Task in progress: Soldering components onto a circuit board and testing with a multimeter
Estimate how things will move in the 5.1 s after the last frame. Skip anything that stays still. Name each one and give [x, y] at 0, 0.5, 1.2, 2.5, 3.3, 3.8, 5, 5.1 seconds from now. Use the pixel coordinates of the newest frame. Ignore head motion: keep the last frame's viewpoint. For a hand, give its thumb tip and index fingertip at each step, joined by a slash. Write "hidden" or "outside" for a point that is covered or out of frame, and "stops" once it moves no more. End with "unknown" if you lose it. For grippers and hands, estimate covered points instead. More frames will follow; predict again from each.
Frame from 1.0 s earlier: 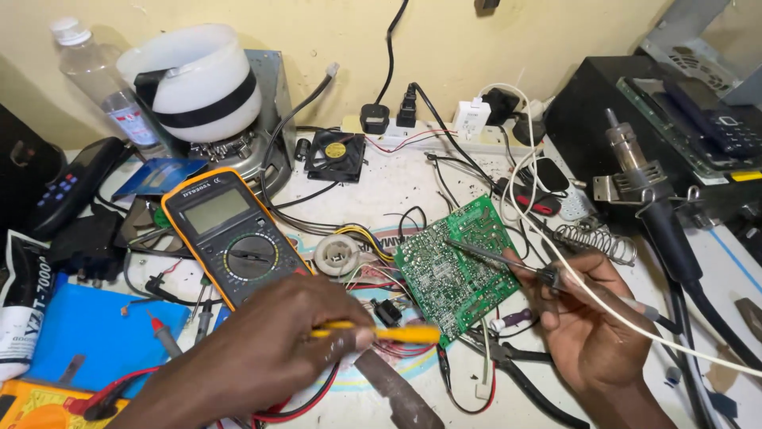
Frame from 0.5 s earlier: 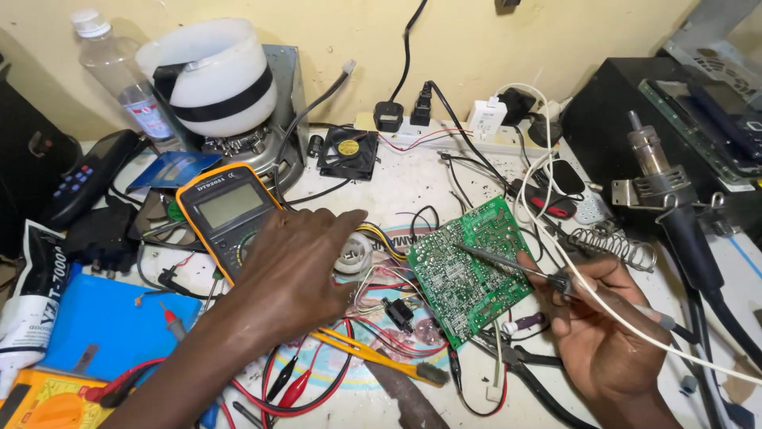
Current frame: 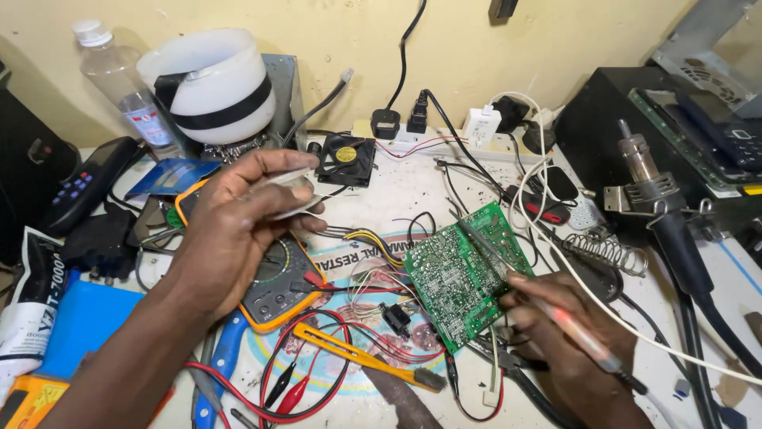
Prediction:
white solder wire spool: [283, 194] [350, 238] [394, 255] [400, 255] [399, 257] stops
soldering iron: [550, 310] [480, 302] [550, 276] [551, 278] stops
green circuit board: [468, 274] [451, 252] [459, 250] stops
left hand: [308, 199]/[314, 167] [394, 251]/[374, 221] [413, 265]/[412, 239] [414, 270]/[416, 239] [410, 264]/[415, 240] [414, 269]/[417, 241] stops
right hand: [523, 321]/[517, 279] [445, 306]/[449, 265] [573, 276]/[557, 264] [563, 280]/[563, 278] [559, 282]/[567, 280] [556, 282]/[562, 277] [560, 283]/[570, 281] [562, 284]/[570, 281]

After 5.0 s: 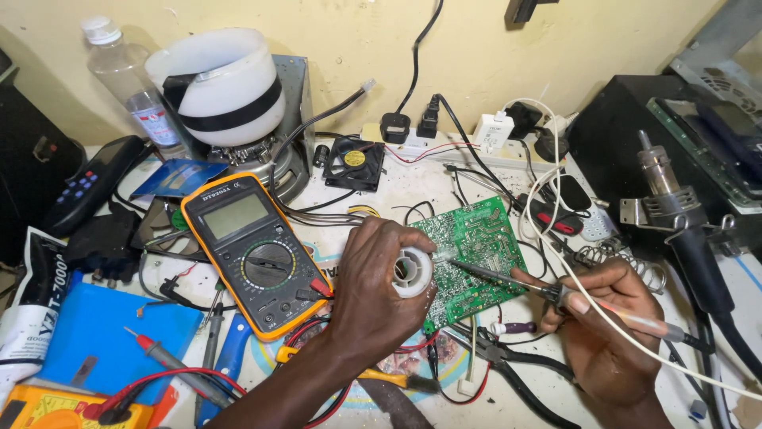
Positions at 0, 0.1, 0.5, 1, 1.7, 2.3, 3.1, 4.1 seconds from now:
right hand: [573, 299]/[583, 296] [575, 300]/[583, 296] [569, 300]/[576, 296] [568, 301]/[577, 297] [564, 301]/[572, 296] [559, 302]/[571, 297] stops

